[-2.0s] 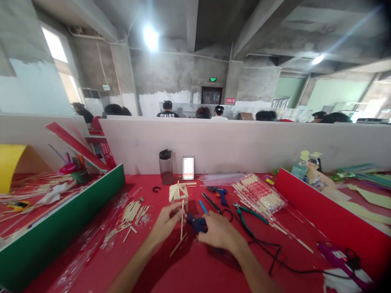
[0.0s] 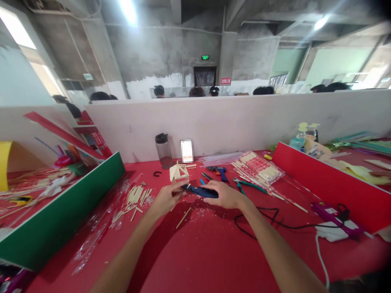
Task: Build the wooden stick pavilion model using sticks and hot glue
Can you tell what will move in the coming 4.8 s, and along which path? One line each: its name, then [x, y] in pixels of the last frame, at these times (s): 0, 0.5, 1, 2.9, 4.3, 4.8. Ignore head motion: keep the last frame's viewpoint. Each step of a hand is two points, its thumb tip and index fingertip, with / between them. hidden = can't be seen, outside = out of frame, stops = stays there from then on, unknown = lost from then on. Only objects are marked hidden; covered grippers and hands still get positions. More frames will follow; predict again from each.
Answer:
dark blue cutter: [202, 191] [203, 191] [201, 193] [200, 195] [195, 196] [193, 197]
long wooden stick: [178, 199] [179, 199] [178, 200] [175, 207] [171, 208] [170, 209]
left hand: [185, 193]/[189, 182] [186, 194]/[190, 183] [184, 195]/[189, 185] [184, 197]/[189, 189] [176, 200]/[188, 192] [176, 201]/[186, 194]
right hand: [205, 201]/[200, 188] [206, 200]/[201, 190] [205, 201]/[201, 191] [204, 202]/[199, 196] [195, 195]/[204, 198] [193, 195]/[203, 199]

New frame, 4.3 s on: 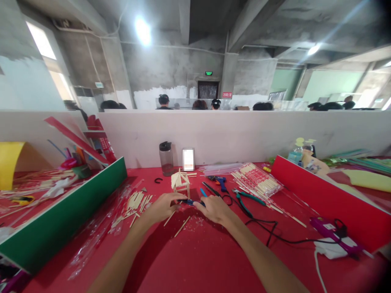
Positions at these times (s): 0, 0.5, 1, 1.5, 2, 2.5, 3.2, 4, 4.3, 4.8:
dark blue cutter: [195, 204] [193, 205] [197, 205] [198, 209] [196, 215] stops
short cut wooden stick: hidden hidden [175, 195] [176, 196] [180, 189] [177, 184] [178, 185] [176, 183] stops
left hand: [177, 207]/[188, 200] [176, 208]/[186, 202] [173, 204]/[178, 201] [170, 200]/[174, 202] [176, 194]/[178, 194] [176, 187]/[175, 186] [180, 189]/[179, 194] [178, 189]/[180, 193] [177, 188]/[179, 193] [176, 188]/[176, 195]
right hand: [195, 203]/[203, 207] [193, 203]/[203, 209] [197, 206]/[209, 209] [196, 213]/[204, 203] [189, 216]/[199, 203] [181, 184]/[180, 182] [181, 184]/[180, 187] [183, 180]/[182, 170] [183, 182]/[180, 172] [183, 182]/[180, 172]

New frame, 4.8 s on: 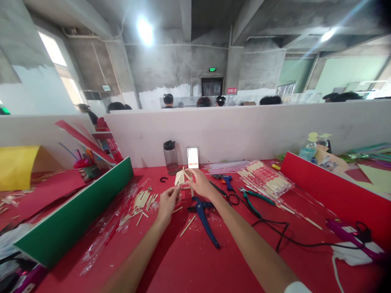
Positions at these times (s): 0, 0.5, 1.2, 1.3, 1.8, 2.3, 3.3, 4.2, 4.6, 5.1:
short cut wooden stick: [180, 181] [180, 181] [173, 186] [174, 184] stops
blue hot glue gun: [226, 179] [226, 179] [226, 179] [226, 179] [226, 179] [226, 179] [226, 179] [223, 177] [224, 173] [223, 165]
left hand: [181, 187]/[182, 193] [180, 186]/[181, 193] [178, 184]/[174, 185] [178, 184]/[176, 182] stops
right hand: [188, 181]/[184, 171] [187, 182]/[184, 172] [187, 182]/[184, 171] [187, 182]/[184, 171] [187, 182]/[184, 172] [187, 182]/[184, 171] [190, 180]/[186, 169] [225, 181]/[226, 173] [224, 180]/[226, 177] [225, 173]/[225, 171]

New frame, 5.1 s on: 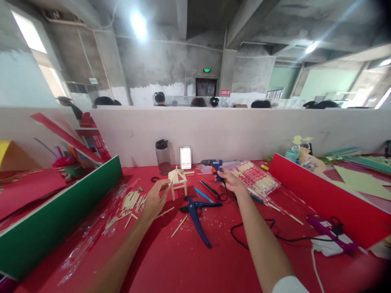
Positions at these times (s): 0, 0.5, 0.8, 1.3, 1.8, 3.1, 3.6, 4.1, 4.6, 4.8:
blue hot glue gun: [215, 165] [220, 159] [207, 176] [197, 187] [195, 188] [191, 192] stops
right hand: [217, 173]/[217, 171] [218, 166]/[217, 168] [203, 179]/[202, 184] [193, 189]/[197, 192] [191, 190]/[195, 194] [187, 195]/[191, 195] stops

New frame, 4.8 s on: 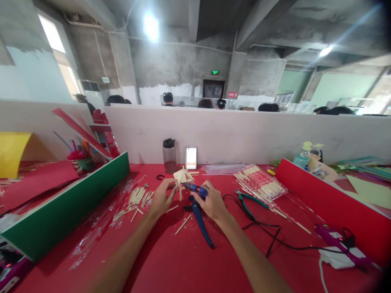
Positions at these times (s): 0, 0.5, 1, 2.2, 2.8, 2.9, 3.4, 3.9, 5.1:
blue hot glue gun: [199, 190] [198, 190] [201, 189] [199, 193] [221, 172] [226, 172] [227, 177] [218, 180] [220, 180]
right hand: [194, 193]/[198, 194] [194, 193]/[198, 194] [197, 192]/[201, 193] [200, 202]/[202, 203] [223, 189]/[220, 184] [224, 184]/[223, 182] [225, 184]/[230, 182] [219, 186]/[222, 182] [184, 175]/[182, 167]

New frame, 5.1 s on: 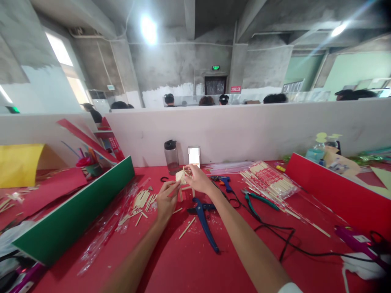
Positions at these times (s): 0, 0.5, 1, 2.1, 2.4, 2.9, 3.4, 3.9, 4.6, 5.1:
long wooden stick: [173, 212] [173, 212] [173, 212] [173, 212] [173, 212] [173, 212] [173, 212] [173, 212] [169, 208] [172, 197]
left hand: [178, 187]/[180, 182] [178, 186]/[177, 180] [179, 186]/[177, 181] [179, 186]/[178, 182] [179, 186]/[177, 182] [179, 186]/[178, 181] [178, 188]/[178, 181] [166, 187]/[168, 184] [173, 205]/[173, 207] [179, 192]/[178, 195]
right hand: [186, 176]/[184, 168] [180, 181]/[182, 169] [180, 182]/[183, 169] [181, 183]/[182, 169] [184, 180]/[183, 168] [181, 182]/[183, 169] [181, 182]/[183, 169] [186, 175]/[188, 165] [187, 180]/[185, 170] [191, 177]/[190, 169]

